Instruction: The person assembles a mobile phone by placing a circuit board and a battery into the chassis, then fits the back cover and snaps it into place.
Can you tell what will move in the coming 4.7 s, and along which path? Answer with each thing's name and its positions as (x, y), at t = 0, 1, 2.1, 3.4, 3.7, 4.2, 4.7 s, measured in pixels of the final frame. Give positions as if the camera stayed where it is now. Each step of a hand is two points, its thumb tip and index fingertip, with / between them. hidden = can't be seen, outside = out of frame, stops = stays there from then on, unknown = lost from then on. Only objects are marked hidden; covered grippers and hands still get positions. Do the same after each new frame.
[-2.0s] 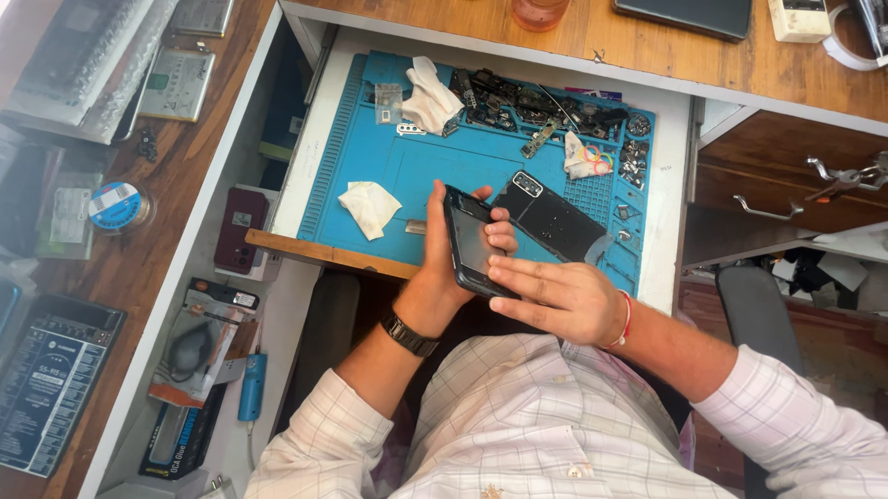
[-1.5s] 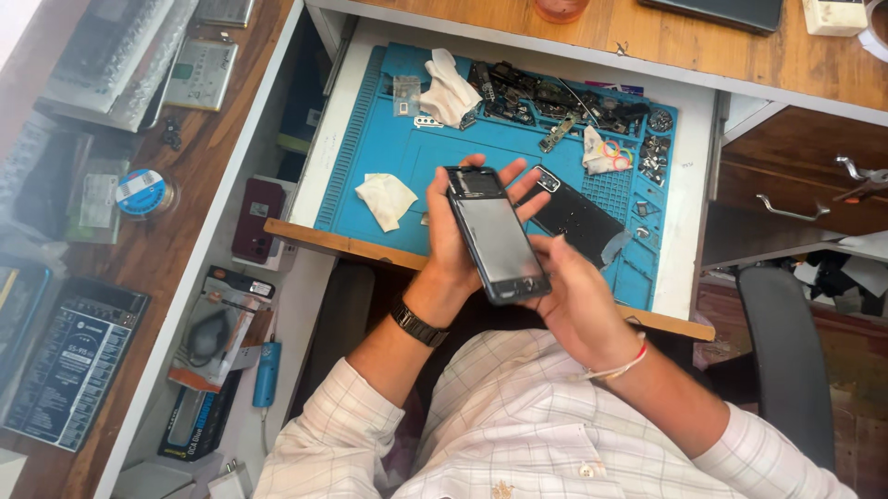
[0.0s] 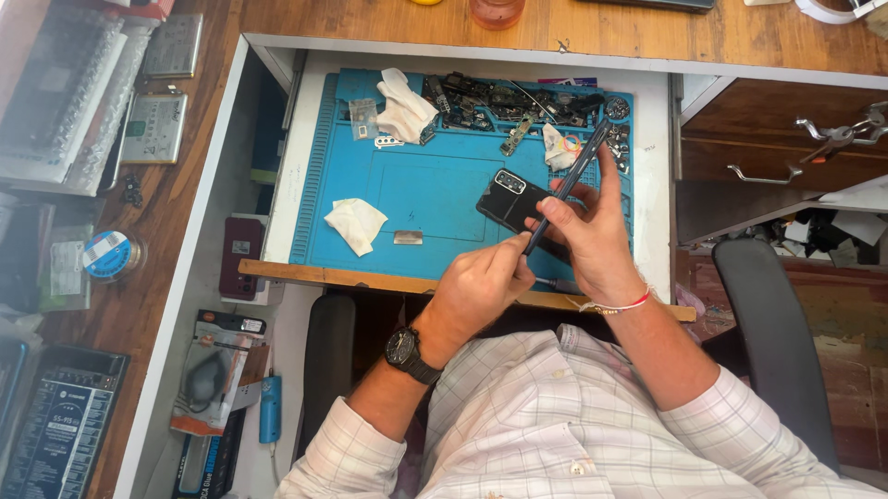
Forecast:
phone chassis with white battery and circuit board: (568, 184) (552, 196) (554, 198) (562, 195) (562, 200) (566, 203) (556, 207)
black phone midframe with silver panel: (568, 184) (550, 196) (526, 193) (503, 200) (500, 217) (504, 217) (499, 223)
motherboard cover plate with black film: hidden hidden (544, 154) (563, 155) (558, 166) (563, 175) (548, 168)
left hand: (522, 259)/(528, 235) (533, 255)/(522, 223) (535, 246)/(510, 203) (487, 237)/(491, 197) (508, 223)/(492, 194) (511, 220)/(509, 197) (503, 225)/(504, 190)
right hand: (549, 204)/(600, 149) (544, 231)/(568, 150) (567, 196)/(551, 155) (598, 182)/(560, 165) (569, 211)/(565, 172) (572, 221)/(567, 183) (561, 212)/(558, 178)

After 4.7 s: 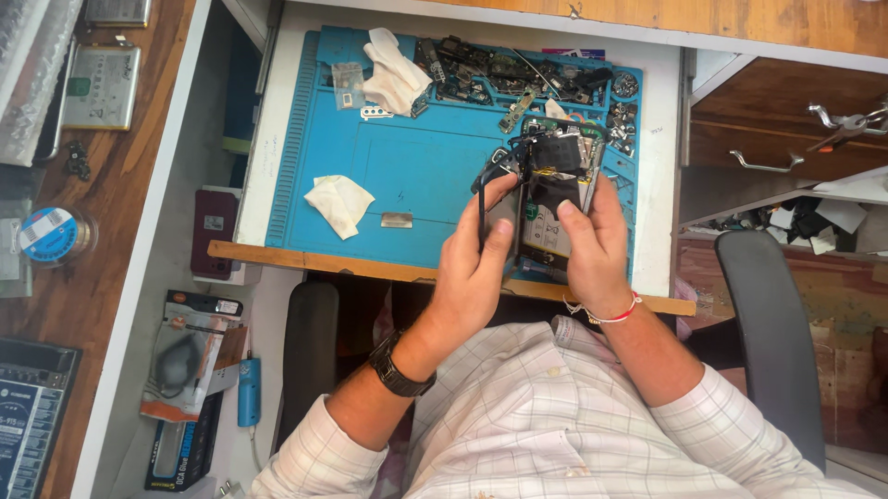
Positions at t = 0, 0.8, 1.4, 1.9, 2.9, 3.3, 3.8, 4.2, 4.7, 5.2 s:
phone chassis with white battery and circuit board: (561, 198) (554, 204) (554, 204) (555, 204) (541, 199) (500, 186) (476, 178) (485, 183) (455, 166) (448, 163)
black phone midframe with silver panel: (499, 218) (501, 232) (502, 233) (506, 235) (436, 178) (393, 170) stops
motherboard cover plate with black film: (556, 157) (522, 151) (501, 142) (468, 169) stops
small black speaker module: (544, 259) hidden hidden hidden (530, 273) (502, 257) (482, 247) (489, 253) (475, 234) hidden
left hand: (503, 220)/(506, 179) (509, 228)/(506, 189) (510, 227)/(504, 189) (511, 230)/(507, 190) (460, 176)/(416, 136) (460, 183)/(524, 182) (431, 175)/(494, 165) (445, 180)/(506, 179) (412, 169)/(473, 151) (402, 166)/(466, 144)
right hand: (565, 204)/(564, 166) (532, 213)/(545, 161) (537, 212)/(573, 157) (543, 200)/(550, 179) (568, 192)/(603, 118) (536, 208)/(566, 155) (507, 258)/(507, 233) (500, 271)/(506, 246) (505, 250)/(506, 220) (534, 213)/(536, 203)

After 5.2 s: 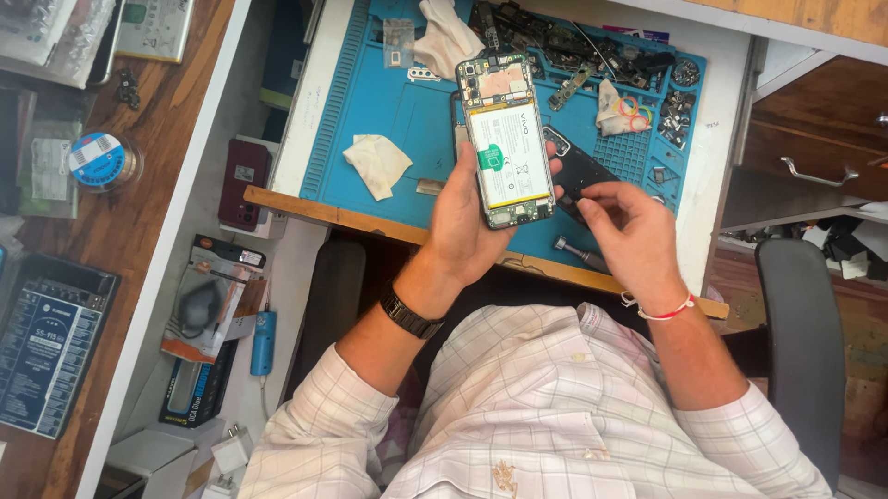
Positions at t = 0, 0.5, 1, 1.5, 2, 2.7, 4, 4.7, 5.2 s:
phone chassis with white battery and circuit board: (506, 140) (515, 138) (514, 140) (515, 141) (519, 144) (566, 184) (611, 239) (608, 256) (599, 244)
left hand: (460, 138)/(528, 123) (481, 146)/(530, 119) (506, 180)/(512, 115) (507, 185)/(516, 115) (508, 190)/(520, 117) (534, 243)/(559, 152) (550, 322)/(602, 230) (552, 323)/(610, 239) (547, 304)/(605, 219)
right hand: (584, 204)/(586, 193) (584, 218)/(566, 207) (587, 233)/(563, 202) (599, 227)/(569, 202) (593, 223)/(578, 202) (606, 219)/(608, 189) (654, 220)/(671, 211) (683, 216)/(663, 196) (681, 199)/(667, 170)

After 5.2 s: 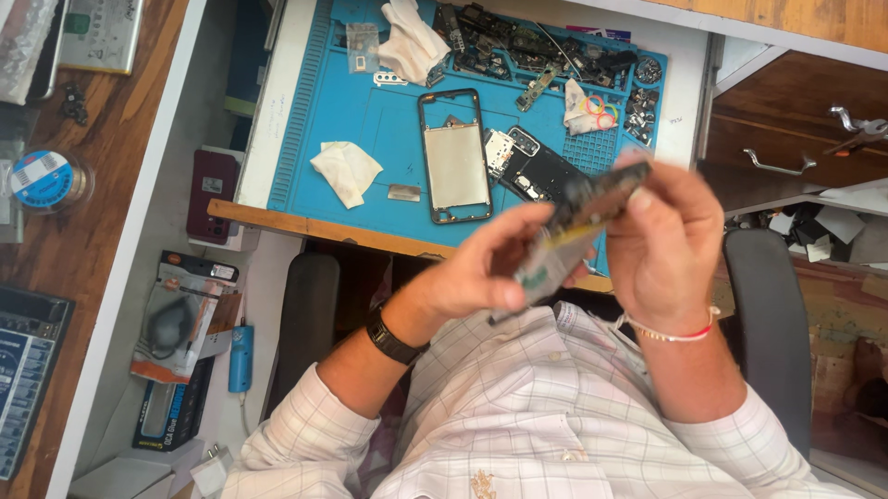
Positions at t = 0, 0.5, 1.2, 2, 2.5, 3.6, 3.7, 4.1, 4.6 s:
phone chassis with white battery and circuit board: (566, 241) (374, 118) (454, 158) (475, 149) (484, 150) (492, 145) (492, 141) stops
small black speaker module: hidden hidden (546, 158) (574, 156) (503, 214) (501, 218) (506, 213) (513, 211) (514, 208)
left hand: (516, 304)/(572, 216) (348, 124)/(397, 78) (412, 136)/(476, 128) (450, 145)/(489, 135) (467, 162)/(485, 138) (490, 213)/(497, 146) (491, 215)/(494, 146) (494, 213)/(497, 144) (506, 215)/(498, 146)
right hand: (643, 193)/(628, 166) (545, 171)/(543, 156) (560, 172)/(555, 165) (565, 178)/(568, 163) (505, 229)/(506, 204) (514, 230)/(496, 208) (511, 229)/(501, 198) (531, 203)/(534, 159) (539, 201)/(536, 164)

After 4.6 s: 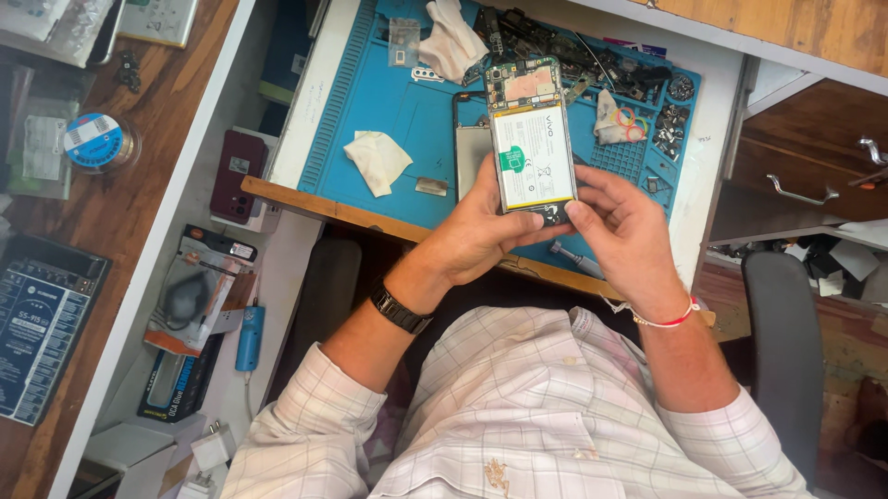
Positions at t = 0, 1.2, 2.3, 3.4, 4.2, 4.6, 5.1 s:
phone chassis with white battery and circuit board: (531, 141) (527, 137) (500, 123) (413, 105) (442, 135) (460, 134) (492, 153)
black phone midframe with silver panel: (472, 148) (472, 148) (472, 148) (498, 149) (489, 114) (463, 157) (492, 148)
small black speaker module: (545, 213) (546, 210) (531, 191) (444, 178) (467, 200) hidden hidden
left hand: (538, 219)/(535, 152) (538, 205)/(526, 152) (520, 194)/(502, 136) (411, 115)/(409, 84) (394, 118)/(459, 106) (402, 126)/(484, 109) (449, 137)/(509, 118)
right hand: (571, 208)/(570, 172) (559, 209)/(565, 168) (582, 187)/(591, 182) (530, 183)/(524, 162) (524, 172)/(534, 139) (454, 227)/(465, 188) (492, 210)/(507, 140)

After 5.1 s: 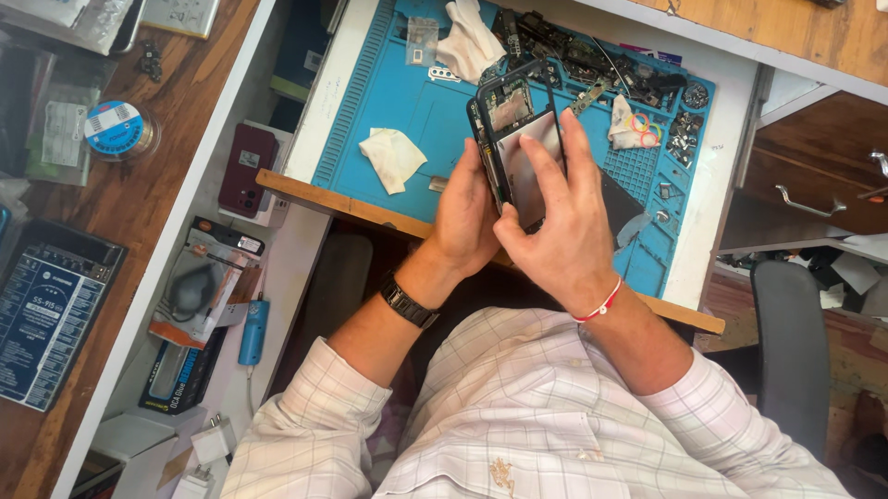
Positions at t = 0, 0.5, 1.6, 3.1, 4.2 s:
phone chassis with white battery and circuit board: (511, 155) (521, 157) (520, 176) (531, 180) (534, 190)
black phone midframe with silver panel: (527, 150) (523, 157) (523, 179) (534, 183) (547, 198)
left hand: (469, 138)/(529, 121) (478, 145)/(533, 127) (487, 151)/(532, 128) (474, 147)/(539, 134) (489, 151)/(547, 146)
right hand: (509, 212)/(528, 143) (500, 209)/(523, 141) (503, 222)/(525, 148) (508, 226)/(542, 158) (566, 183)/(572, 147)

